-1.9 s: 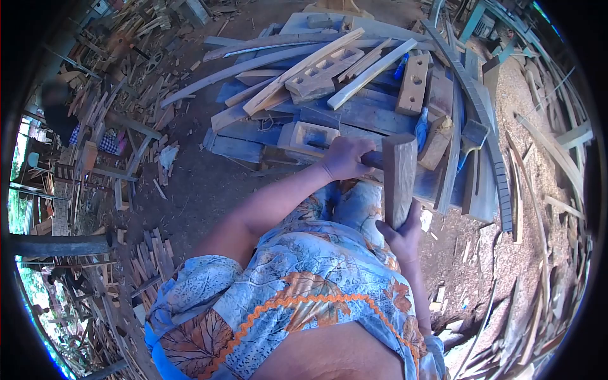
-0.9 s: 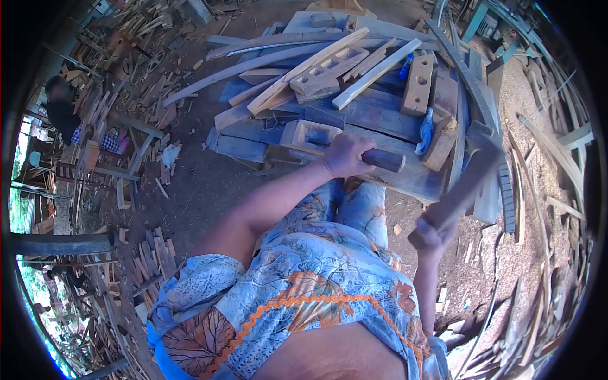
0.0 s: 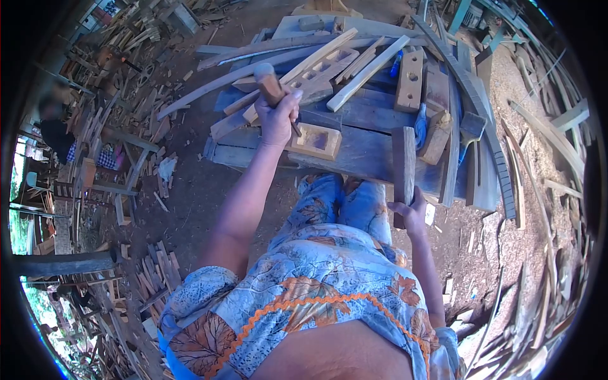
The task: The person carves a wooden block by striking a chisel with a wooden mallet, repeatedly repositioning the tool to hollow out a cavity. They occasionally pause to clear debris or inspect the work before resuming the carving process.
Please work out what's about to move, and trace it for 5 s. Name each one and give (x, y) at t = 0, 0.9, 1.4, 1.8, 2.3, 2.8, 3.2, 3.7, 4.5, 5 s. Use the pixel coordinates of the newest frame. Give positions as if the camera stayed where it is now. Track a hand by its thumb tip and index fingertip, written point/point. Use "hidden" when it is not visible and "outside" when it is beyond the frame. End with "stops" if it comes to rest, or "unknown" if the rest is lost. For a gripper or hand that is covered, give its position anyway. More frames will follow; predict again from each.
wooden club mallet: (404, 174) (278, 81) (257, 64) (256, 67) (319, 67) (370, 141) stops
chisel with wooden handle: (279, 103) (278, 107) (277, 107) (275, 105) (274, 106) (272, 106) (276, 105) (269, 111) (346, 162) (349, 163)
left hand: (300, 94)/(292, 97) (297, 97)/(289, 103) (297, 100)/(287, 104) (292, 98)/(286, 103) (292, 97)/(283, 102) (282, 87)/(275, 96) (293, 90)/(284, 96) (268, 87)/(266, 95) (358, 172)/(361, 160) (358, 173)/(363, 161)
right hand: (393, 204)/(403, 190) (314, 107)/(311, 70) (290, 91)/(288, 51) (288, 97)/(285, 53) (336, 120)/(349, 86) (370, 174)/(392, 159) (370, 177)/(391, 159) (371, 177)/(391, 159) (373, 172)/(391, 160) (375, 173)/(391, 161)

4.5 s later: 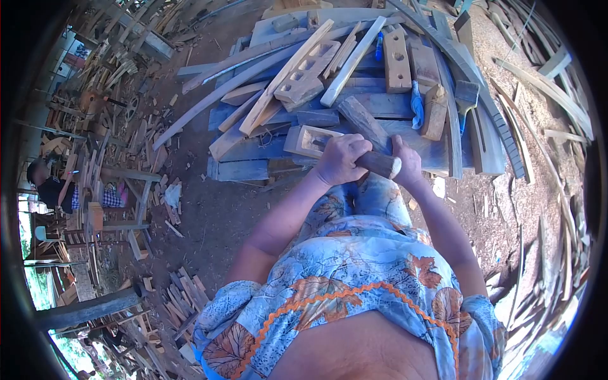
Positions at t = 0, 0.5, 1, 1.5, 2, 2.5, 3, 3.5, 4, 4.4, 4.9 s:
wooden club mallet: (367, 125) (368, 127) (368, 126) (381, 126) (415, 165) (466, 178) (479, 189) (412, 172) (458, 168) (424, 166) (304, 43)
chisel with wooden handle: (353, 156) (356, 156) (358, 156) (356, 155) (356, 148) (358, 150) (360, 151) (361, 151) (295, 103) (267, 111) (271, 105)
left hand: (366, 164)/(367, 151) (367, 165)/(370, 151) (370, 165)/(372, 152) (369, 163)/(370, 149) (371, 157)/(370, 143) (372, 159)/(370, 146) (374, 159)/(374, 147) (376, 161)/(374, 147) (319, 98)/(313, 101) (275, 95)/(270, 99) (284, 92)/(276, 98)
right hand: (380, 160)/(395, 144) (382, 160)/(395, 145) (382, 161)/(396, 145) (388, 166)/(400, 141) (407, 204)/(424, 166) (418, 205)/(437, 174) (418, 201)/(440, 170) (411, 211)/(423, 179) (437, 199)/(443, 179) (411, 206)/(417, 177) (324, 117)/(325, 62)

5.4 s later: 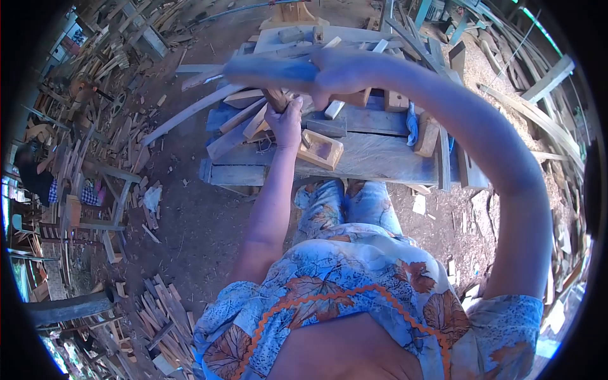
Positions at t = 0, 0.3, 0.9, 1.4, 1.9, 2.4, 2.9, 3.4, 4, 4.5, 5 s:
wooden club mallet: (295, 76) (270, 32) (289, 53) (281, 41) (365, 119) (353, 141) (354, 140) (353, 140) (302, 70) (283, 41) (276, 22)
chisel with wooden handle: (286, 114) (285, 112) (286, 113) (286, 112) (281, 113) (302, 109) (297, 96) (292, 108) stops
left hand: (299, 98)/(290, 102) (299, 99)/(290, 103) (300, 99)/(290, 103) (299, 98)/(291, 104) (288, 98)/(280, 104) (322, 105)/(311, 108) (311, 89)/(303, 91) (308, 96)/(299, 102) stops
right hand: (313, 92)/(311, 59) (289, 84)/(293, 51) (302, 79)/(306, 58) (306, 89)/(311, 60) (364, 150)/(377, 133) (354, 174)/(370, 160) (356, 174)/(371, 160) (356, 173)/(369, 159) (313, 90)/(319, 60) (309, 77)/(313, 55) (288, 72)/(293, 45)

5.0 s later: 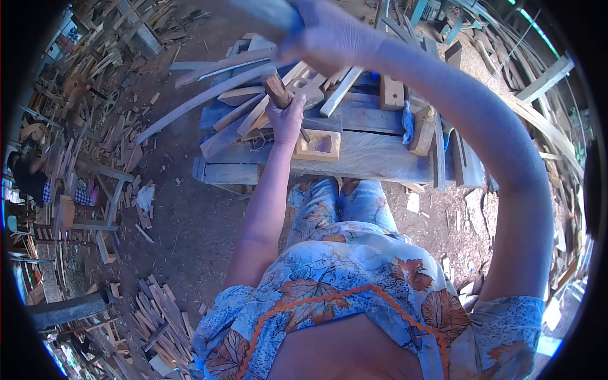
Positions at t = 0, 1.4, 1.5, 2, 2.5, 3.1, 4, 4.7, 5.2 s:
wooden club mallet: (275, 17) (369, 128) (369, 126) (374, 129) (376, 131) (374, 132) (404, 94) (313, 74) (317, 80)
chisel with wooden handle: (286, 106) (307, 106) (311, 106) (309, 112) (300, 123) (296, 127) (301, 111) (291, 117) (285, 116)
left hand: (303, 96)/(294, 100) (326, 100)/(318, 101) (331, 101)/(323, 97) (330, 108)/(321, 109) (317, 113)/(311, 120) (314, 115)/(308, 122) (318, 102)/(311, 108) (306, 103)/(301, 111) (299, 103)/(293, 109)
right hand: (287, 69)/(292, 41) (372, 157)/(390, 142) (373, 156)/(390, 142) (377, 157)/(393, 145) (378, 158)/(394, 146) (377, 160)/(392, 146) (410, 136)/(414, 108) (350, 114)/(345, 71) (346, 111)/(342, 71)

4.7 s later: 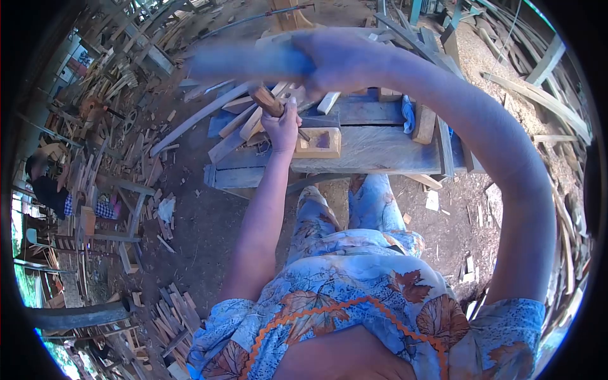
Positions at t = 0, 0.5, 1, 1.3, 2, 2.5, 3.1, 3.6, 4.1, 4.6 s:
wooden club mallet: (275, 65) (284, 71) (336, 102) (347, 148) (347, 148) (357, 149) (423, 159) (472, 171) (447, 179) (408, 165)
chisel with wooden handle: (280, 114) (276, 114) (277, 115) (278, 108) (283, 115) (328, 126) (355, 145) stops
left hand: (293, 99)/(288, 107) (287, 100)/(282, 107) (287, 100)/(282, 105) (281, 91)/(275, 97) (302, 100)/(294, 109) (349, 121)/(341, 120) (361, 147)/(359, 136) (364, 148)/(363, 139) (364, 145)/(362, 137) (360, 143)/(358, 135)
right hand: (314, 94)/(308, 57) (314, 94)/(309, 59) (352, 148)/(362, 117) (358, 183)/(372, 161) (355, 184)/(370, 167) (360, 180)/(368, 168) (413, 198)/(423, 171) (425, 196)/(440, 172) (413, 198)/(426, 176) (405, 198)/(413, 172)

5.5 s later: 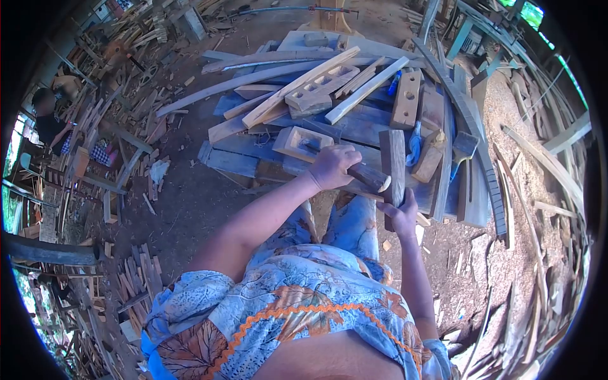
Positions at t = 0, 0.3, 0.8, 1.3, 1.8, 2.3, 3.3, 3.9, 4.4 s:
wooden club mallet: (393, 176) (394, 177) (407, 178) (444, 193) (426, 196) (418, 192) (337, 58) (345, 93) (375, 134)
chisel with wooden handle: (348, 166) (342, 157) (341, 152) (342, 153) (341, 153) (301, 110) (269, 113) (281, 116) (289, 117)
left hand: (354, 171)/(353, 162) (352, 162)/(352, 152) (354, 156)/(352, 149) (351, 155)/(350, 149) (350, 156)/(347, 149) (328, 108)/(318, 110) (283, 96)/(275, 105) (300, 104)/(292, 112) (311, 112)/(299, 114)
right hand: (382, 204)/(395, 192) (385, 206)/(398, 192) (392, 222)/(410, 197) (402, 220)/(421, 200) (382, 218)/(401, 197) (393, 226)/(409, 205) (337, 143)/(359, 96) (339, 137)/(365, 120) (365, 165)/(385, 155)

